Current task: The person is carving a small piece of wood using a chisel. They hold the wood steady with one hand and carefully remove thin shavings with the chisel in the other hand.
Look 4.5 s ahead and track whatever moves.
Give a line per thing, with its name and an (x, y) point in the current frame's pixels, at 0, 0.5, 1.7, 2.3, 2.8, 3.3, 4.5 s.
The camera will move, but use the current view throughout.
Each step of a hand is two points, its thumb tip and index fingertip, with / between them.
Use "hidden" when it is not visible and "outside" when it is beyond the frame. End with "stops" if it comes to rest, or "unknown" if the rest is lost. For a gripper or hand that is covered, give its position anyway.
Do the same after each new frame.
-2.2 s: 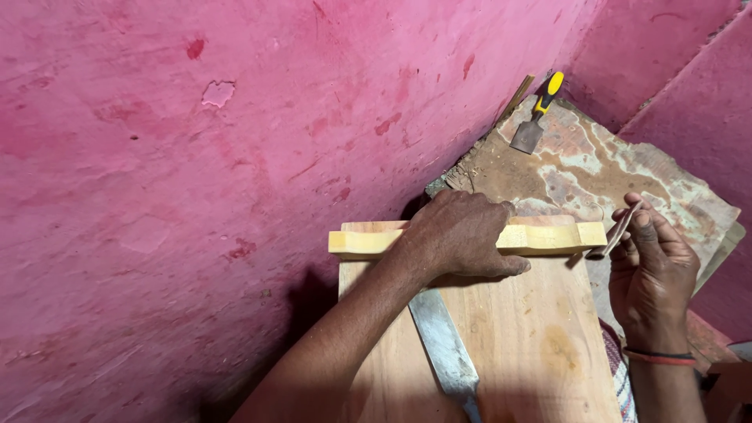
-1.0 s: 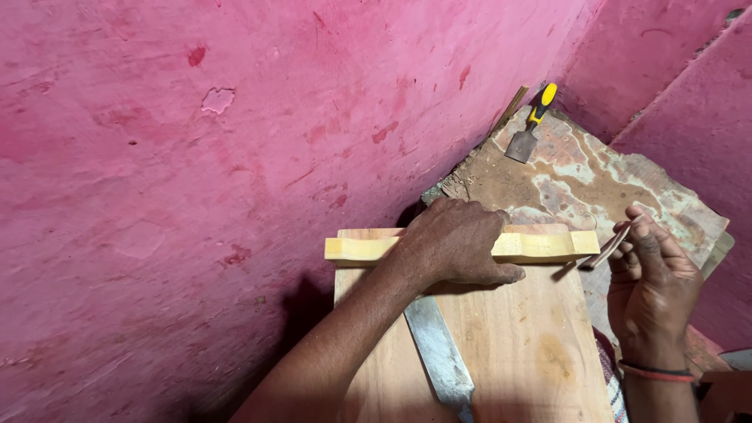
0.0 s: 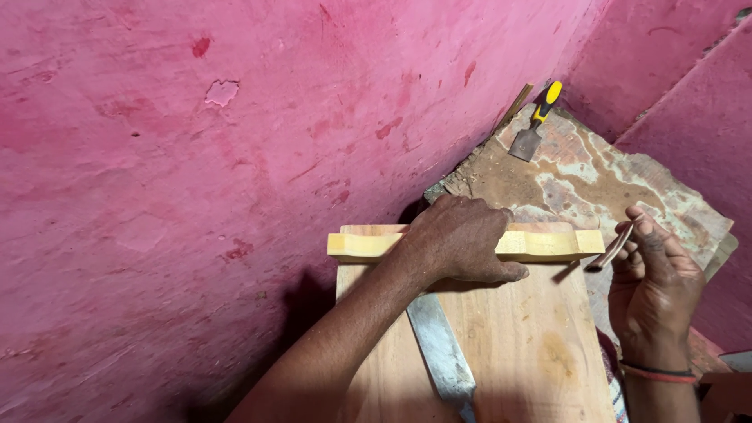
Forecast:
folded brown sandpaper: (615, 247) (610, 250) (603, 256) (599, 260) (599, 260) (604, 250) (596, 261)
right hand: (642, 227)/(635, 217) (639, 228)/(631, 217) (636, 229)/(624, 222) (635, 232)/(628, 219) (633, 233)/(624, 220) stops

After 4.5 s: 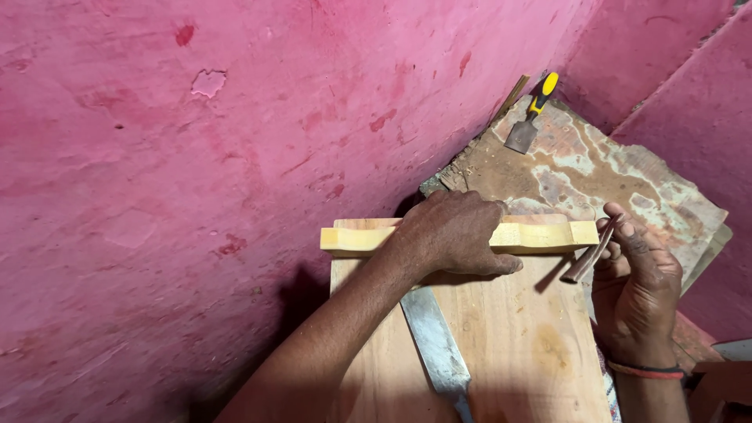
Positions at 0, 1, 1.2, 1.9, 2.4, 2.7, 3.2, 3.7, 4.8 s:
right hand: (625, 226)/(615, 212) (628, 229)/(611, 215) (630, 224)/(613, 217) (636, 228)/(627, 218) (631, 226)/(621, 217) (629, 223)/(611, 215) (622, 224)/(605, 211) (621, 227)/(595, 224) (586, 261)/(608, 201)

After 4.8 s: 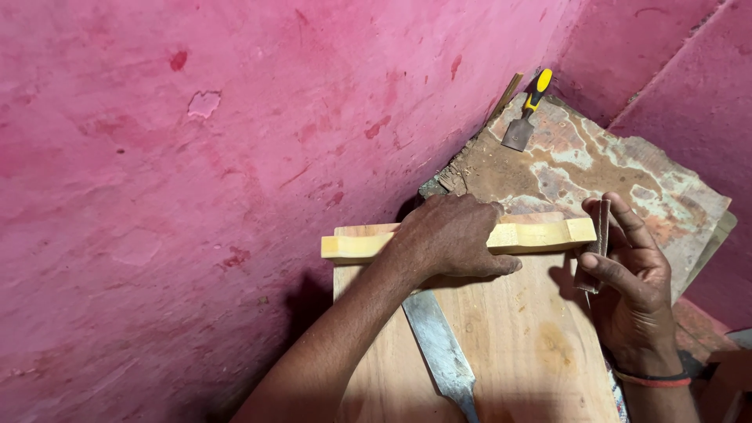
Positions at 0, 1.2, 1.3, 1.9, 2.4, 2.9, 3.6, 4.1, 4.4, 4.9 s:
folded brown sandpaper: (596, 243) (578, 230) (573, 232) (572, 247) (582, 249) (602, 261) (603, 260) (594, 244) (597, 255) (587, 248)
left hand: (511, 274)/(478, 232) (498, 270)/(476, 237) (496, 269)/(475, 236) (499, 272)/(473, 242) (498, 265)/(472, 237) (512, 264)/(475, 235) (521, 257)/(484, 228) (515, 255)/(483, 226) stops
right hand: (586, 256)/(606, 195) (591, 249)/(577, 226) (588, 249)/(576, 227) (578, 259)/(569, 231) (578, 266)/(576, 224) (599, 281)/(600, 234) (610, 276)/(610, 226) (599, 268)/(605, 222) (605, 282)/(607, 239) (592, 269)/(599, 218)

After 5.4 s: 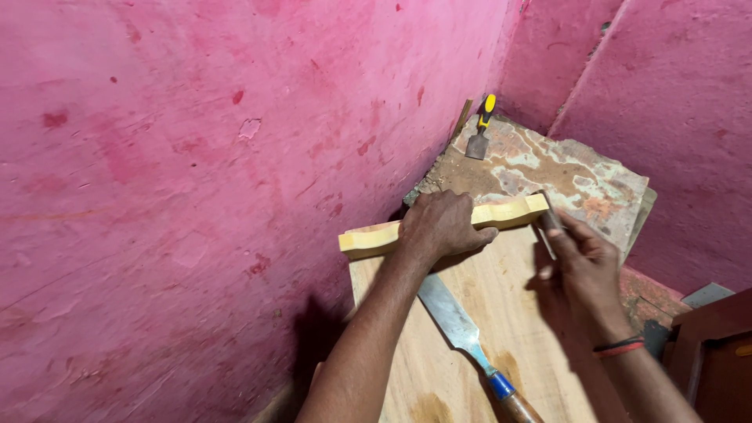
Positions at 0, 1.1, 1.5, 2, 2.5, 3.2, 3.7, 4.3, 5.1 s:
folded brown sandpaper: (550, 226) (545, 217) (534, 228) (535, 230) (536, 229) (550, 218) (543, 224) (544, 219) (536, 227)
left hand: (492, 237)/(459, 220) (503, 244)/(482, 202) stops
right hand: (556, 233)/(549, 216) (555, 213)/(551, 198) (552, 212)/(549, 202) (556, 210)/(553, 203) (556, 212)/(555, 203) (558, 214)/(556, 193) (549, 222)/(550, 199) (545, 221)/(553, 210) (541, 220)/(542, 215)

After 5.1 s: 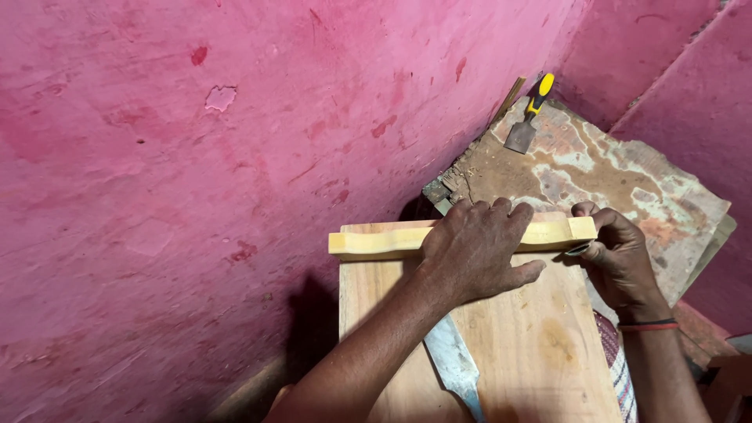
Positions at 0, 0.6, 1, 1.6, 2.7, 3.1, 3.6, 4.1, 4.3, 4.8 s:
folded brown sandpaper: (579, 248) (594, 240) (581, 247) (597, 238) (599, 239) (591, 242) (582, 247) (602, 236) (593, 241) (580, 246)
right hand: (588, 242)/(590, 235) (601, 240)/(601, 234) (596, 241)/(590, 236) (599, 238)/(600, 232) (594, 246)/(610, 237) (586, 248)/(598, 233) (586, 255)/(596, 238) (583, 243)/(597, 235) (580, 248)/(595, 233) (578, 249)/(591, 233)

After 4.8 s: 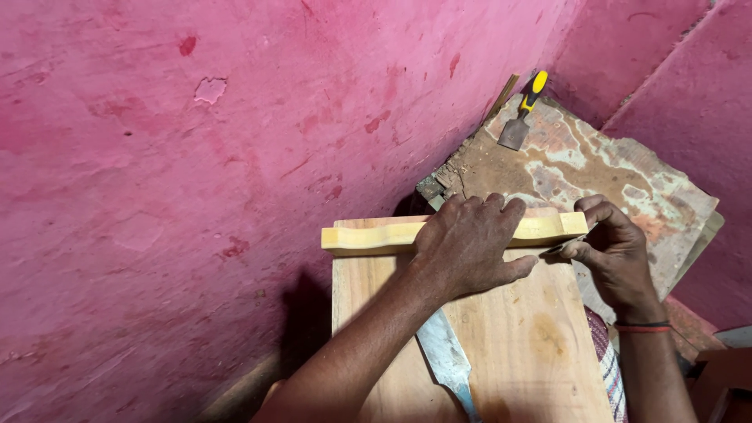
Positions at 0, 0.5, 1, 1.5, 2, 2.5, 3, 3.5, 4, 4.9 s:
folded brown sandpaper: (571, 242) (582, 236) (582, 237) (569, 242) (591, 232) (591, 233) (576, 238) (591, 231) (582, 236) (572, 242)
right hand: (570, 245)/(582, 229) (570, 238)/(583, 228) (566, 244)/(583, 231) (568, 248)/(586, 229) (583, 235)/(598, 225) (577, 243)/(593, 227) (576, 248)/(593, 229) (575, 235)/(591, 227) (569, 246)/(588, 227) (571, 247)/(586, 230)

